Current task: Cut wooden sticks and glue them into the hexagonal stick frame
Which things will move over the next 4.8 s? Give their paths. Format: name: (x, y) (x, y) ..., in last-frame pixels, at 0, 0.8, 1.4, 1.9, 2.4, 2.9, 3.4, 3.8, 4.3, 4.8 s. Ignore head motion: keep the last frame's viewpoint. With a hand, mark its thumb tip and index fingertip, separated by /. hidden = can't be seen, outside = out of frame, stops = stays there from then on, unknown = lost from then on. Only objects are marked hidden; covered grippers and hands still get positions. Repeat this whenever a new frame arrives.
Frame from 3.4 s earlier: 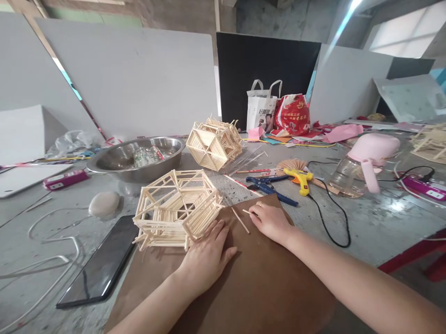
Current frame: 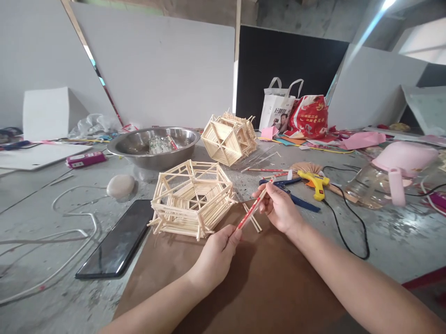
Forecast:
long wooden stick: (256, 203) (256, 198) (306, 169) (264, 159) (222, 247) (243, 222) (296, 149) (274, 165) (252, 173) (151, 232)
red and clear chopstick packet: (252, 209) (246, 215) (245, 213) (252, 227) (257, 222) stops
short wooden stick piece: (254, 219) (254, 219) (254, 219) (254, 219) (254, 219) (246, 221) hidden hidden hidden hidden
short wooden stick piece: (252, 221) (252, 221) (252, 221) (252, 221) (248, 222) (243, 224) (258, 219) hidden hidden hidden
left hand: (242, 230)/(241, 246) (243, 225)/(245, 238) (239, 225)/(242, 238) (255, 253)/(260, 229) (212, 202)/(212, 202) (221, 210)/(230, 195) (277, 164)/(267, 172) (243, 171)/(246, 163) (219, 157)/(212, 175) (182, 162)/(180, 187)
right hand: (267, 183)/(260, 189) (267, 183)/(265, 189) (332, 170)/(333, 174) (288, 191)/(282, 175) (238, 281)/(224, 270) (264, 248)/(246, 243) (311, 179)/(309, 163) (288, 192)/(281, 178) (273, 212)/(262, 202) (248, 204)/(247, 201)

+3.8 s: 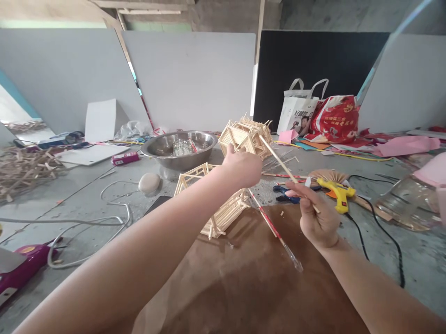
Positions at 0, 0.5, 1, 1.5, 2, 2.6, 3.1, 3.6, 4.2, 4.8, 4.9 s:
long wooden stick: (287, 172) (263, 178) (171, 225) (185, 239) (197, 228) (208, 225) (209, 227) stops
left hand: (256, 175)/(259, 167) (231, 163)/(225, 178) (199, 165)/(196, 188) (199, 190)/(187, 209) (197, 189)/(194, 204) (206, 179)/(213, 180) (205, 181)/(212, 181) stops
right hand: (301, 201)/(293, 185) (283, 220)/(272, 208) (259, 208)/(259, 205) (256, 207)/(247, 190) (199, 249)/(190, 243) (211, 243)/(202, 241) (213, 240)/(205, 240) (214, 243)/(204, 241) (215, 248)/(204, 243) (213, 252)/(202, 246) (211, 254)/(202, 246)

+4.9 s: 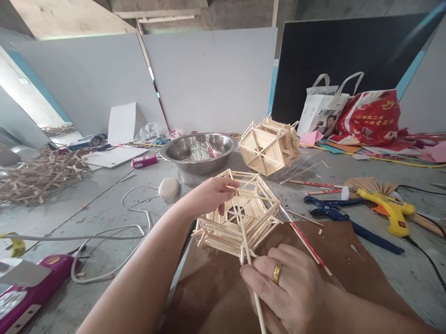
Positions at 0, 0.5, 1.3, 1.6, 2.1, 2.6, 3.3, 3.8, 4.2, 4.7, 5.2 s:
left hand: (237, 194)/(240, 189) (234, 193)/(239, 189) (236, 194)/(236, 193) (235, 194)/(235, 194) (236, 195)/(234, 194) (236, 195)/(234, 194) (235, 194)/(232, 191) (236, 195)/(233, 193) (237, 195)/(234, 193) (236, 195)/(234, 193) (228, 189)/(230, 188)

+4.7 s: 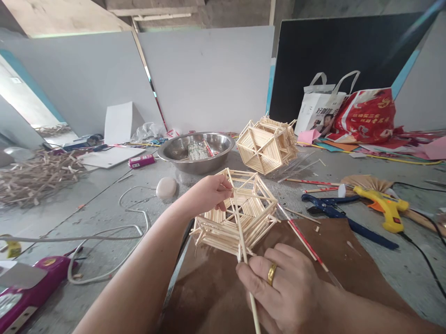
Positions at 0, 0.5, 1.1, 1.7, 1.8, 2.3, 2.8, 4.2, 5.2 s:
long wooden stick: (243, 250) (243, 251) (244, 254) (244, 253) (244, 253) (263, 242) (349, 235) (314, 223) (292, 213)
blue cutting pliers: (342, 214) (342, 214) (342, 214) (342, 214) (342, 214) (342, 214) (342, 214) (344, 188) (320, 222)
left hand: (234, 194)/(231, 192) (225, 188)/(227, 187) (233, 235)/(251, 234) (241, 233)/(255, 241) (241, 234)/(255, 242) (248, 218)/(255, 221) (293, 213)/(290, 216) (302, 242)/(299, 256) (284, 236)/(283, 245)
right hand: (255, 282)/(239, 271) (254, 284)/(239, 273) (254, 283)/(240, 273) (254, 285)/(239, 273) (252, 285)/(239, 273) (268, 259)/(253, 255) (354, 250)/(343, 252) (357, 217)/(365, 233) (330, 245)/(317, 210)

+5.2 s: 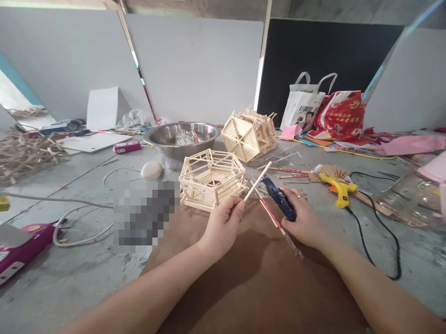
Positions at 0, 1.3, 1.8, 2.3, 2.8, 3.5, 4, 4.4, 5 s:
long wooden stick: (254, 186) (268, 203) (268, 202) (269, 202) (269, 203) (270, 197) (270, 203) (270, 199) (266, 197)
blue cutting pliers: (278, 197) (265, 214) (266, 215) (266, 214) (265, 215) (264, 211) (265, 216) (266, 213) (295, 213)
left hand: (244, 203)/(244, 212) (250, 218)/(258, 223) (252, 216)/(253, 227) (254, 217)/(255, 225) (261, 217)/(254, 233) (256, 214)/(259, 221) (258, 219)/(258, 231) (260, 214)/(259, 225) (258, 212)/(258, 224)
right hand: (286, 216)/(278, 188) (279, 228)/(265, 203) (278, 228)/(267, 207) (278, 228)/(268, 208) (276, 227)/(267, 206) (277, 225)/(268, 204) (275, 228)/(267, 207) (278, 227)/(268, 207) (279, 214)/(287, 217)

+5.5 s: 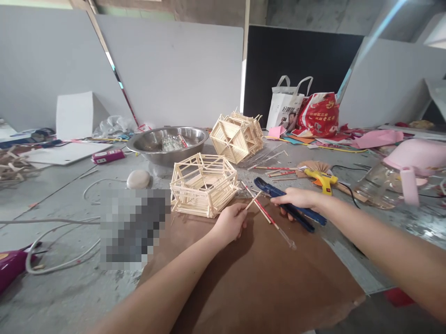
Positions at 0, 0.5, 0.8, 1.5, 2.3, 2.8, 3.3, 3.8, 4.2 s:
long wooden stick: (251, 203) (257, 207) (236, 195) (201, 168) (194, 176) stops
blue cutting pliers: (286, 202) (292, 191) stops
left hand: (248, 210)/(252, 213) (249, 213)/(248, 221) (232, 194)/(227, 200) (201, 155)/(195, 166) (202, 167)/(208, 165) (195, 171)/(204, 165) (196, 171)/(205, 166) stops
right hand: (270, 200)/(280, 210) (274, 181)/(271, 176) (247, 197)/(245, 205) (214, 175)/(209, 177) (214, 182)/(194, 182) (212, 183)/(195, 187) stops

